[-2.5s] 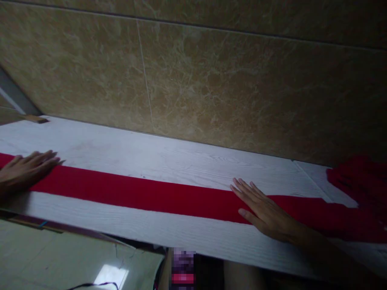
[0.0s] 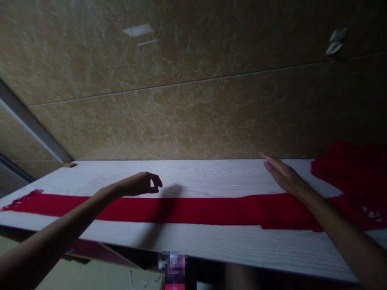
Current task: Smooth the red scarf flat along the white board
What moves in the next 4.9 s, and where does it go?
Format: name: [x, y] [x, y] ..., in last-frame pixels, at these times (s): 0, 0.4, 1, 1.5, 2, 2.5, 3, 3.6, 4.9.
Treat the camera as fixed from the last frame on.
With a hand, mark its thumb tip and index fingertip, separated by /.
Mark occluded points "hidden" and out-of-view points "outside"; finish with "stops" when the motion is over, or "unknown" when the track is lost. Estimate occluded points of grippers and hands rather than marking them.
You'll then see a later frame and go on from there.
long red fringed scarf: [193, 210] [193, 210] [195, 214] [203, 214] [221, 205] [232, 214] [227, 214] [229, 214] [239, 211]
left hand: [161, 193]/[160, 190] [164, 210]/[167, 202] [177, 201]/[165, 203] [190, 189]/[180, 193] [267, 178]/[252, 182] [292, 191]/[276, 191] [242, 194]/[237, 199] [240, 192]/[233, 198] [246, 223]/[242, 190]
right hand: [264, 162]/[257, 154] [279, 161]/[270, 155] [289, 159]/[279, 155] [289, 158]/[280, 155] [297, 156]/[286, 153] [301, 155]/[288, 152] [285, 159]/[277, 158] [280, 162]/[272, 162] [252, 178]/[247, 178]

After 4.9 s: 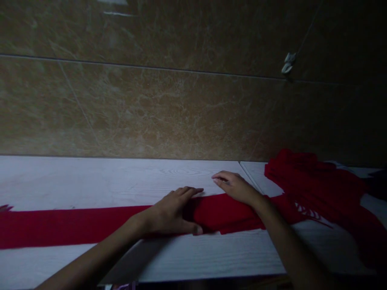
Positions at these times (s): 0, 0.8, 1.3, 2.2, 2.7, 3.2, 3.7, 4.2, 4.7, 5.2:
long red fringed scarf: [203, 213] [205, 218] [204, 219] [173, 229] [157, 227] [163, 223] [179, 221] stops
left hand: [203, 231]/[204, 194] [201, 246]/[208, 200] [205, 246]/[203, 201] [169, 213]/[159, 221] [82, 200]/[61, 217] [59, 193]/[58, 199] [62, 218]/[77, 197] [60, 220]/[76, 198] [51, 217]/[72, 198] [45, 218]/[64, 197]
right hand: [215, 181]/[211, 181] [205, 191]/[208, 198] [205, 191]/[207, 198] [191, 209]/[188, 196] [199, 210]/[198, 197] [197, 212]/[198, 193] [75, 233]/[76, 214] [38, 244]/[57, 213] [28, 250]/[55, 215] [53, 254]/[73, 220]

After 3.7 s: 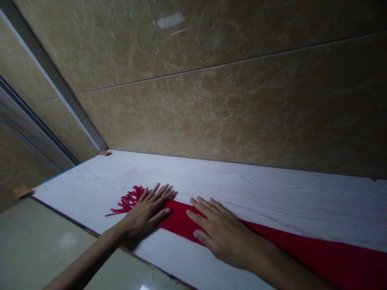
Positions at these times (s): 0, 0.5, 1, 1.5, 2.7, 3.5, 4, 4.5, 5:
left hand: [171, 210]/[175, 192] [168, 211]/[172, 192] [162, 206]/[169, 192] [157, 205]/[163, 189] [162, 203]/[163, 188] [170, 203]/[171, 185] [213, 214]/[214, 192] [168, 199]/[164, 185] [182, 230]/[164, 198]
right hand: [193, 234]/[185, 212] [168, 234]/[170, 206] [161, 236]/[167, 207] [183, 250]/[183, 216] [198, 232]/[183, 223] [195, 237]/[185, 230] [198, 245]/[182, 235] [193, 239]/[187, 210] [193, 239]/[187, 208]

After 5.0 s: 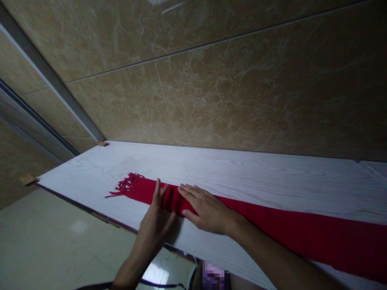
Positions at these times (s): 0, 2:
left hand: [173, 208]/[157, 181] [85, 222]/[86, 216]

